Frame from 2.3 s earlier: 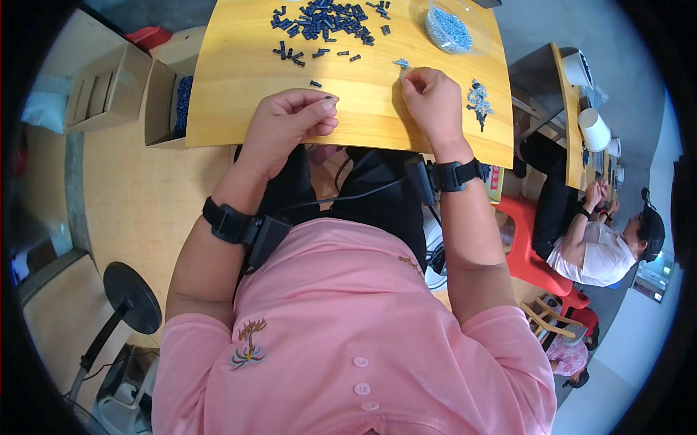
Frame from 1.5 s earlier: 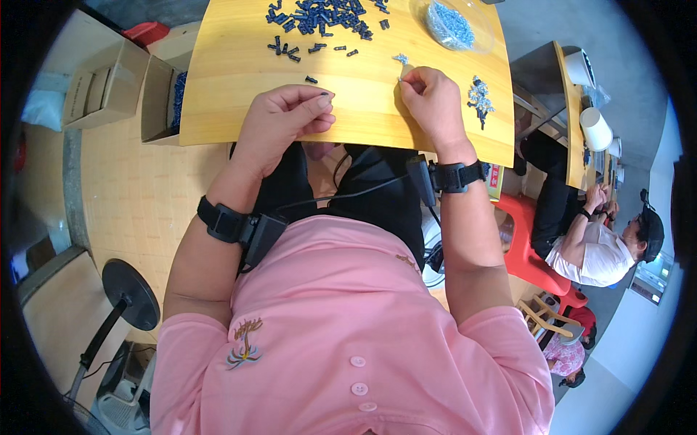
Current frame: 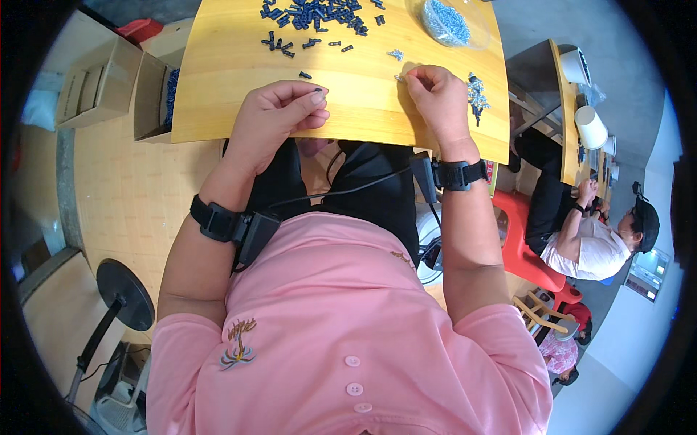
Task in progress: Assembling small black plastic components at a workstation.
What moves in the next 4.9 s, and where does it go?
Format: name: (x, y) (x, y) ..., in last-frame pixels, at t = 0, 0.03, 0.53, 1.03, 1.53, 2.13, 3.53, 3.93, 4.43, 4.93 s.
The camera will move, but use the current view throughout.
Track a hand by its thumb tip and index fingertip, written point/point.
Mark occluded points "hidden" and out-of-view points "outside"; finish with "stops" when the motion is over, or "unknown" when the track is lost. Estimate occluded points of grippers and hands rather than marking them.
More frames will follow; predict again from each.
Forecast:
black plastic housing: (319, 90) (319, 90) (319, 90) (319, 90) (318, 90) (318, 90) (318, 90) (318, 89) (318, 90) (336, 107)
small light blue spring insert: hidden hidden hidden hidden hidden (406, 64) (410, 77) (412, 77) (416, 74) (382, 91)
left hand: (317, 95)/(322, 91) (317, 95)/(322, 91) (317, 95)/(322, 91) (317, 96)/(322, 92) (317, 96)/(323, 92) (316, 96)/(321, 92) (316, 97)/(322, 92) (316, 95)/(321, 91) (316, 96)/(321, 92) (333, 115)/(338, 110)
right hand: (412, 78)/(413, 78) (412, 77)/(413, 77) (405, 82)/(407, 82) (408, 83)/(408, 79) (407, 80)/(408, 76) (405, 72)/(405, 70) (421, 83)/(424, 83) (419, 81)/(422, 76) (419, 74)/(416, 77) (387, 90)/(384, 89)

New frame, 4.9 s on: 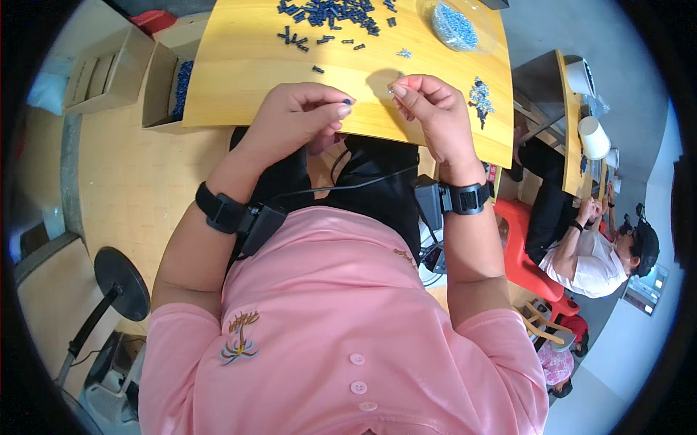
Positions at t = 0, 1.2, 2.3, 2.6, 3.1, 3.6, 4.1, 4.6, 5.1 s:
black plastic housing: (346, 101) (350, 85) (375, 102) (373, 107) (366, 91) (360, 98) (325, 72) (304, 66) (305, 64)
small light blue spring insert: (391, 88) (367, 105) (382, 102) (378, 107) (371, 90) (364, 101) (330, 74) (308, 68) (309, 65)
left hand: (343, 108)/(348, 105) (343, 88)/(354, 78) (367, 110)/(370, 103) (365, 115)/(368, 109) (358, 98)/(362, 94) (354, 100)/(360, 100) (320, 76)/(325, 74) (297, 68)/(308, 67) (298, 67)/(308, 66)
right hand: (396, 87)/(393, 87) (375, 109)/(375, 106) (392, 102)/(392, 99) (390, 108)/(392, 103) (389, 105)/(388, 92) (373, 112)/(372, 97) (411, 62)/(410, 51) (405, 2)/(403, 2) (395, 0)/outside

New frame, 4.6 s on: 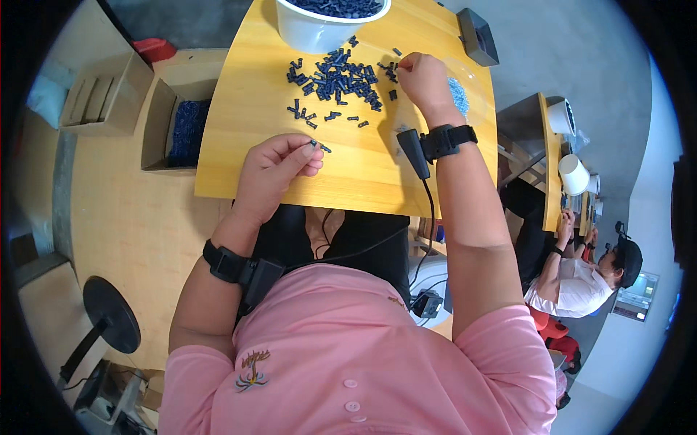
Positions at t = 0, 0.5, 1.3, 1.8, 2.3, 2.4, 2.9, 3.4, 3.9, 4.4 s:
black plastic housing: (313, 142) (313, 140) (311, 140) (310, 136) (310, 136) (309, 137) (338, 147) (355, 160) (368, 177) (372, 187)
small light blue spring insert: (316, 145) (317, 142) (315, 142) (314, 138) (314, 139) (314, 139) (342, 149) (360, 161) (372, 177) hidden
black plastic cap piece: (377, 105) (377, 105) (377, 105) (377, 105) (383, 109) (385, 112) (353, 179) (369, 191) (393, 202) (388, 213)
left hand: (307, 146)/(315, 143) (307, 144)/(315, 141) (303, 143)/(312, 140) (304, 140)/(312, 136) (303, 140)/(310, 136) (303, 141)/(310, 137) (332, 151)/(336, 145) (353, 167)/(353, 160) (363, 186)/(362, 174) (367, 196)/(368, 183)
right hand: (404, 69)/(402, 68) (395, 66)/(393, 64) (395, 82)/(396, 80) (407, 102)/(411, 99) (388, 108)/(391, 104) (389, 110)/(393, 107) (357, 173)/(360, 168) (366, 177)/(367, 170) (390, 183)/(390, 173) (390, 191)/(391, 179)

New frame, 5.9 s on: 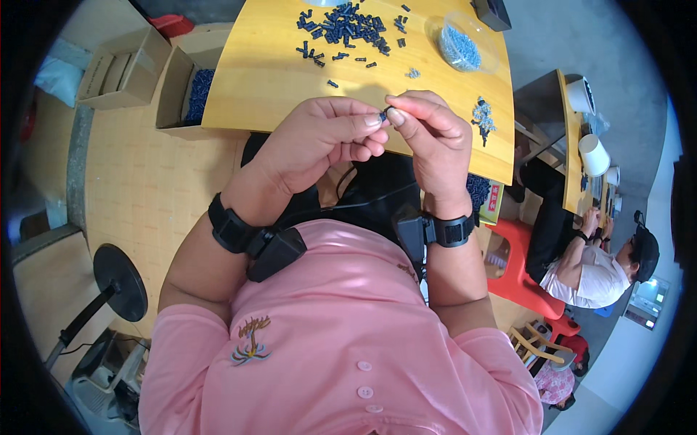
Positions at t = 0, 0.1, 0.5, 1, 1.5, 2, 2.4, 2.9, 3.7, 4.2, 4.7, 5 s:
left hand: (371, 115)/(386, 119) (370, 114)/(385, 119) (369, 104)/(382, 111) (381, 110)/(391, 113) (378, 118)/(384, 122) (369, 124)/(371, 130) (352, 138)/(353, 149) (339, 138)/(341, 148) (340, 143)/(347, 150) (344, 144)/(350, 144) (336, 143)/(343, 144) (240, 133)/(243, 140)
right hand: (392, 118)/(391, 102) (389, 117)/(387, 101) (370, 131)/(385, 92) (377, 123)/(393, 97) (374, 130)/(391, 103) (371, 136)/(389, 125) (355, 147)/(377, 138) (342, 155)/(360, 148) (343, 151)/(361, 150) (345, 151)/(360, 150) (341, 152)/(357, 147) (347, 153)/(367, 149)

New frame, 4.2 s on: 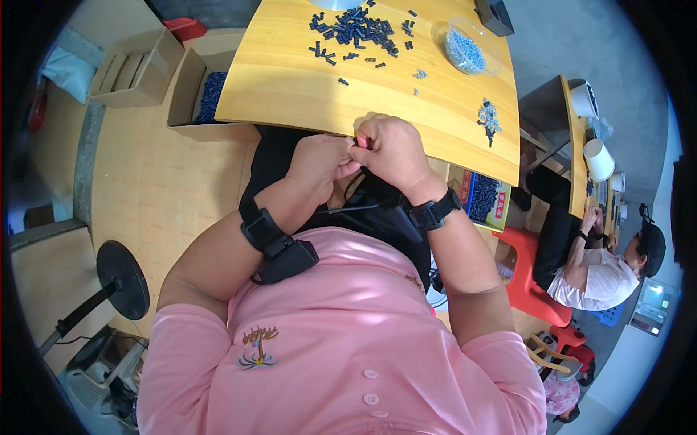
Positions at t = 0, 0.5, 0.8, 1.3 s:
left hand: (354, 142)/(360, 142) (347, 141)/(353, 142) (253, 130)/(255, 137) (185, 84)/(191, 83)

